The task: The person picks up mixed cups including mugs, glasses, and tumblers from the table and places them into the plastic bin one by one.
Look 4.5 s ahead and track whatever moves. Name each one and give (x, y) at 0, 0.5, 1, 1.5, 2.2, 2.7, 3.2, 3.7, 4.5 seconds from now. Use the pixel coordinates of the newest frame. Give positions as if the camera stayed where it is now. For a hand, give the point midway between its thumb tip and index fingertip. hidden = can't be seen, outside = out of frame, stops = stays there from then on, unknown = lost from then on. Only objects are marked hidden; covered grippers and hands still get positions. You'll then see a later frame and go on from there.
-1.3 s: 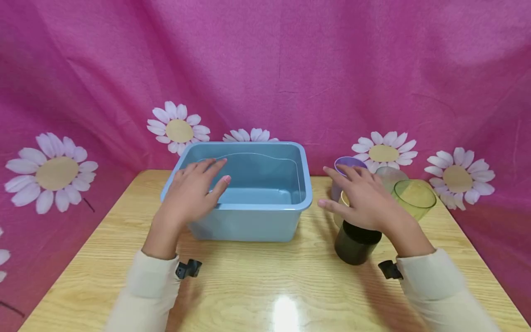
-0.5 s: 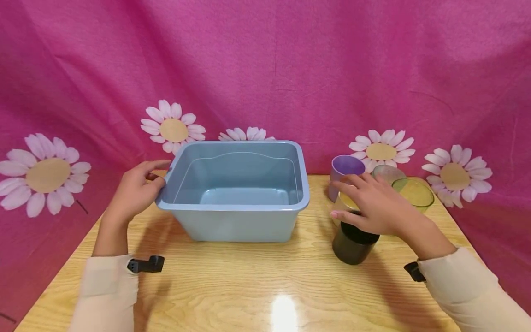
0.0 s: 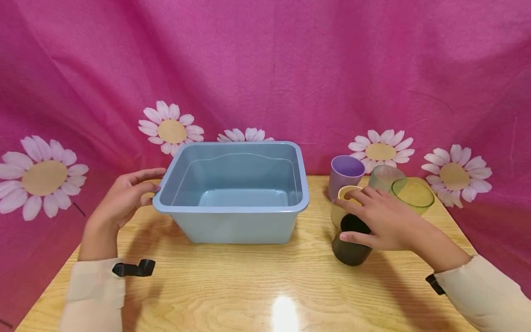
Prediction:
black mug: (353, 241) (353, 241) (353, 241) (352, 240) (353, 241) (349, 246) (354, 236) (356, 210) (338, 167)
right hand: (337, 217) (343, 228) (344, 233) (345, 235) (349, 233) (348, 237) (349, 230) (355, 206) (339, 160)

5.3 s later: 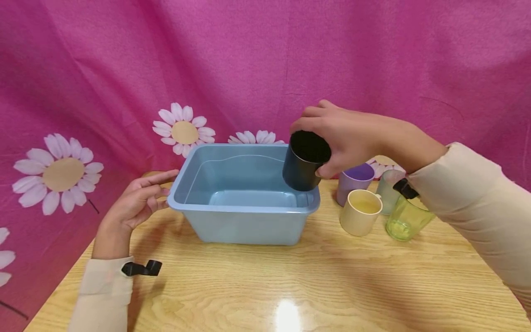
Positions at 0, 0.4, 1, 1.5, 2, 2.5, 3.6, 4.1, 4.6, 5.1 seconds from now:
black mug: (305, 161) (290, 163) (284, 178) (278, 189) (277, 195) (277, 198) (276, 203) (277, 205) (283, 202) (283, 202)
right hand: (306, 155) (290, 157) (284, 172) (279, 183) (278, 192) (277, 198) (272, 201) (273, 205) (279, 195) (297, 180)

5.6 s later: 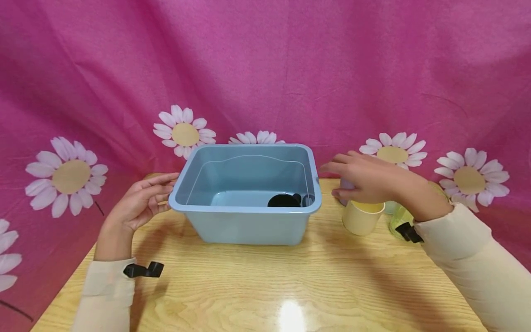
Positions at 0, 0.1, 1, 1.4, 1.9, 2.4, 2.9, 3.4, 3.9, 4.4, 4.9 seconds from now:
pale yellow mug: (363, 215) (363, 215) (363, 215) (363, 215) (363, 215) (355, 213) (352, 214) (350, 218) (350, 218) (349, 218) (347, 214)
right hand: (327, 183) (333, 185) (359, 204) (356, 205) (353, 204) (352, 204) (357, 206) (352, 207) (353, 206) (353, 207) (352, 203)

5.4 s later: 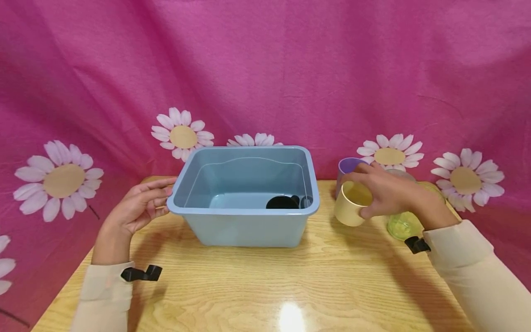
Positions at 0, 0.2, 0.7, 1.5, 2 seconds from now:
pale yellow mug: (353, 203) (351, 199) (348, 187) (343, 160) (337, 149)
right hand: (349, 195) (349, 192) (346, 180) (340, 155) (334, 144)

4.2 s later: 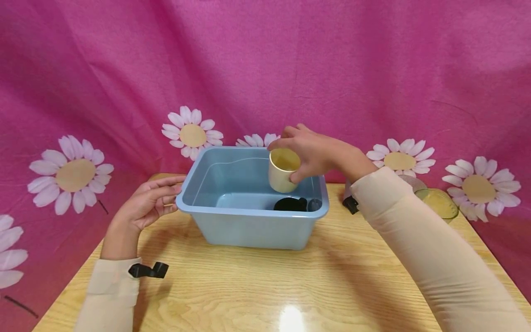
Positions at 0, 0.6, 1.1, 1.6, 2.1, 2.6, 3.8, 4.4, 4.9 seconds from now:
pale yellow mug: (284, 170) (284, 177) (284, 181) (282, 184) (280, 189) stops
right hand: (282, 165) (282, 174) (282, 176) (279, 181) (278, 186) (277, 189) (277, 187) (287, 174) (308, 166)

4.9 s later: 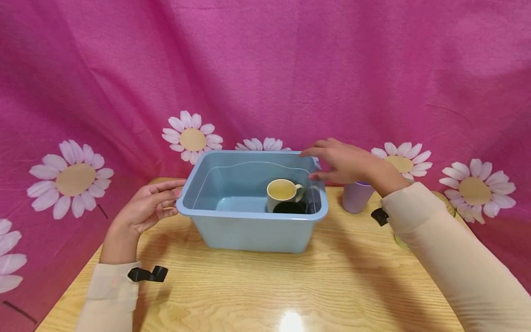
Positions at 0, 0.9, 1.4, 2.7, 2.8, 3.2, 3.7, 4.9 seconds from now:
transparent yellow-green tumbler: (444, 205) (444, 205) (444, 205) (444, 205) (444, 205) (417, 219) (415, 219) (403, 194)
right hand: (307, 169) (344, 175) (370, 182) (409, 202) (410, 203) (411, 206) (408, 206) (394, 187)

